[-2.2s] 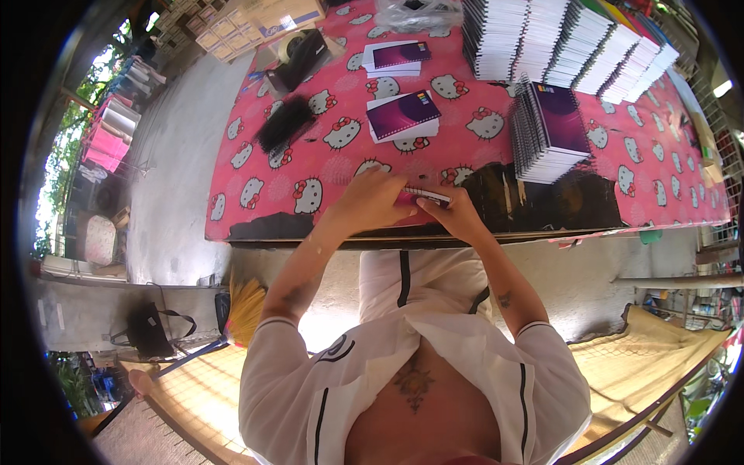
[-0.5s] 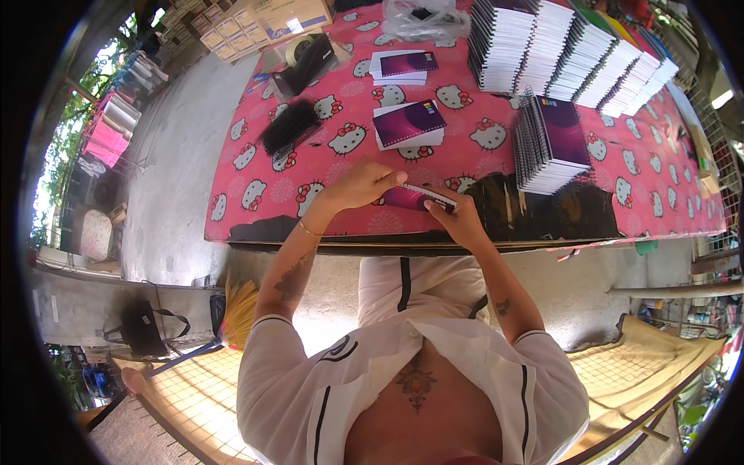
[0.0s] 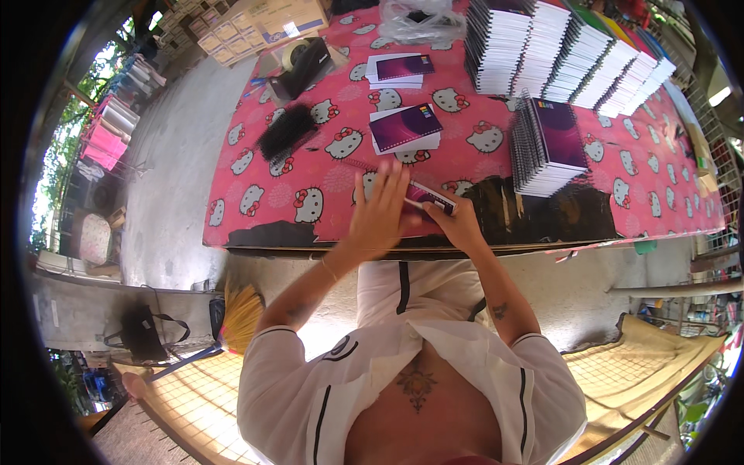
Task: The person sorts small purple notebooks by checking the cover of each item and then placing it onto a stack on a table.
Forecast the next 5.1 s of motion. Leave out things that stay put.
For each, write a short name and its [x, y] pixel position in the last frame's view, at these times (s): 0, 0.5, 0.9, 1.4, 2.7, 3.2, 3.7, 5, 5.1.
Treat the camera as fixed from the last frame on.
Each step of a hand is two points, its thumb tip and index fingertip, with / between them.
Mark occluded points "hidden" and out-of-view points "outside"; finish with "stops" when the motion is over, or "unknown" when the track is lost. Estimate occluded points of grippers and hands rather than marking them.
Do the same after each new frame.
small purple notebook: [418, 195] [425, 208] [408, 205] [413, 215] [441, 204] [557, 132] stops
left hand: [416, 217]/[408, 178] [430, 213]/[401, 163] [437, 248]/[421, 199] [437, 241]/[426, 197] [431, 203]/[430, 190] [528, 137]/[544, 135] [409, 141]/[408, 122] [406, 121]/[403, 118] [406, 121]/[402, 116]
right hand: [426, 206]/[424, 191] [422, 213]/[419, 193] [423, 220]/[418, 196] [422, 222]/[416, 203] [463, 200]/[470, 187] [562, 167]/[579, 140] [561, 202]/[567, 181] [442, 133]/[434, 119] [438, 132]/[430, 114]

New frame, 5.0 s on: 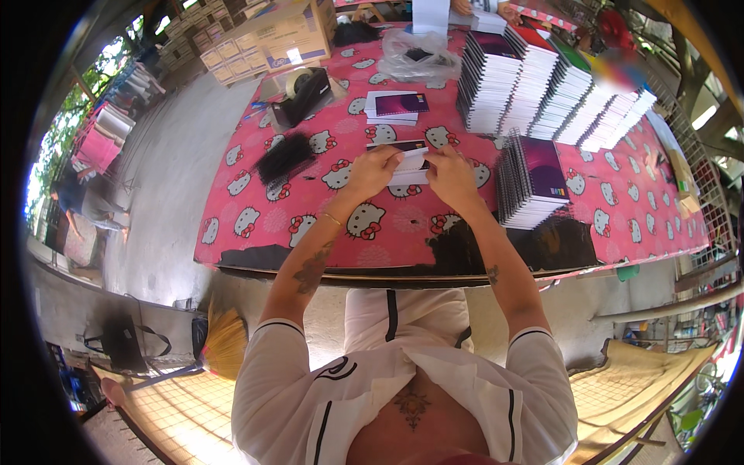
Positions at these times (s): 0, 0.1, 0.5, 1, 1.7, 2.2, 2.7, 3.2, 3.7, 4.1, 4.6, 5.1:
small purple notebook: [409, 158] [404, 157] [425, 175] [406, 220] [423, 220] [416, 228] [415, 227] [415, 228] [418, 229] stops
black spiral binding coil: hidden hidden hidden hidden hidden [363, 210] [365, 219] [366, 217] [359, 200] [395, 212] [409, 219] [420, 223]
left hand: [401, 156]/[398, 153] [401, 157]/[398, 151] [404, 181]/[412, 169] [403, 228]/[398, 203] [310, 170]/[305, 156] [361, 209]/[360, 190] [370, 223]/[373, 210] [376, 219]/[375, 209] [409, 247]/[390, 207] [410, 243]/[389, 197] [423, 245]/[401, 200] [415, 227]/[412, 216]
right hand: [433, 169]/[427, 156] [430, 168]/[423, 151] [431, 188]/[448, 153] [416, 222]/[421, 204] [430, 225]/[430, 215] [428, 231]/[426, 219] [426, 231]/[422, 220] [425, 232]/[421, 221] [423, 231]/[422, 219] [425, 232]/[421, 220] [423, 235]/[420, 222] [422, 240]/[418, 226]

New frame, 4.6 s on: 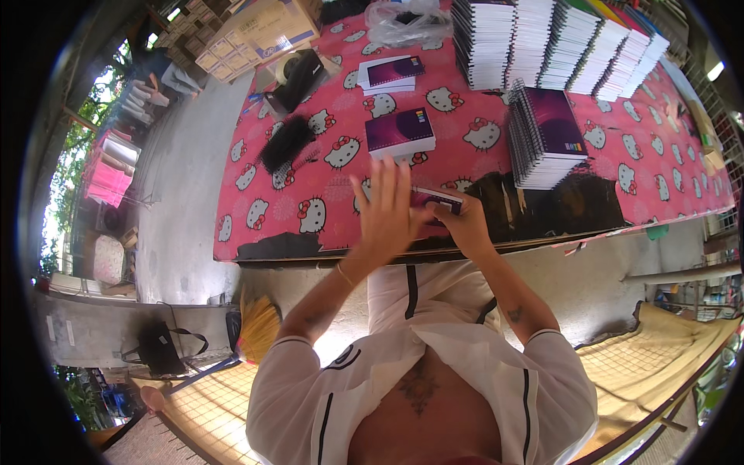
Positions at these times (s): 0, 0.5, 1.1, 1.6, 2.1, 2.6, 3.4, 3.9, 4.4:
small purple notebook: [428, 203] [430, 203] [429, 203] [437, 205] [438, 207] [437, 209] [550, 118] [559, 119] [559, 119]
black spiral binding coil: [416, 189] [428, 193] [430, 195] [433, 197] [436, 200] [438, 202] [575, 110] [580, 119] [580, 119]
left hand: [435, 216]/[405, 170] [424, 198]/[420, 186] [445, 226]/[418, 178] [456, 230]/[431, 177] [441, 210]/[438, 184] [442, 210]/[438, 195] [544, 101]/[552, 76] [453, 100]/[453, 88] [408, 136]/[404, 129]
right hand: [433, 205]/[429, 191] [434, 210]/[429, 195] [434, 211]/[429, 193] [434, 217]/[429, 196] [431, 216]/[432, 200] [458, 206]/[458, 203] [567, 135]/[572, 101] [589, 131]/[600, 116] [437, 148]/[434, 128]

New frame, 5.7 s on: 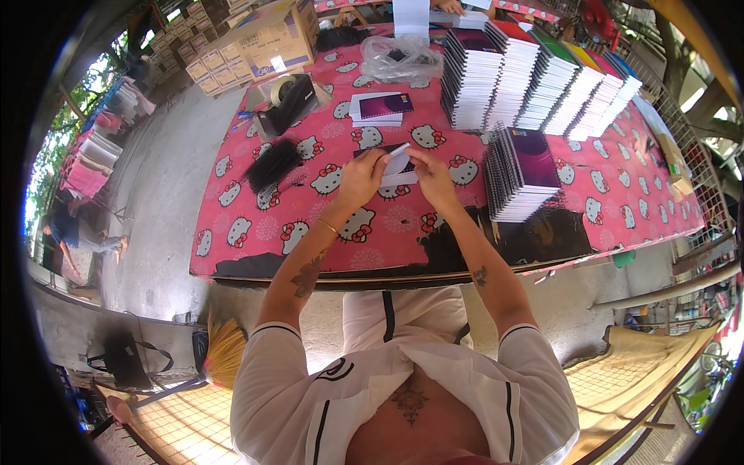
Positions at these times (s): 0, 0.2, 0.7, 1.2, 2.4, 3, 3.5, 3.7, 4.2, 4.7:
small purple notebook: [393, 159] [393, 159] [402, 220] [402, 217] [393, 214] [396, 229] [394, 245] [392, 248] [383, 243] [401, 237]
black spiral binding coil: hidden hidden hidden hidden [358, 207] [388, 203] [388, 203] [388, 204] [388, 205] [411, 213]
left hand: [389, 158]/[385, 155] [391, 157]/[388, 152] [394, 217]/[394, 195] [389, 215]/[385, 195] [365, 208]/[361, 202] [407, 231]/[388, 192] [417, 225]/[394, 179] [420, 245]/[398, 199] [426, 243]/[406, 194] [415, 222]/[410, 202]
right hand: [417, 167]/[408, 149] [417, 159]/[421, 135] [412, 223]/[412, 201] [412, 217]/[410, 205] [418, 218]/[413, 206] [426, 228]/[423, 213] [424, 231]/[421, 218] stops

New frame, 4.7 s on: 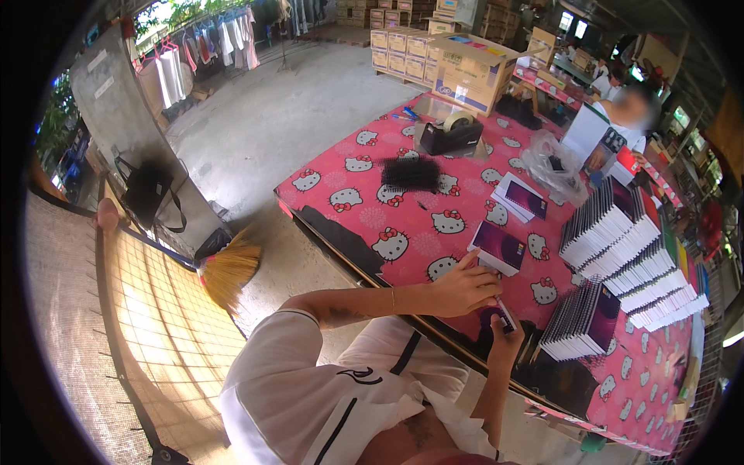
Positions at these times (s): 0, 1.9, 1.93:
left hand: [493, 305]/[501, 288] [498, 329]/[511, 286] [492, 333]/[507, 291]

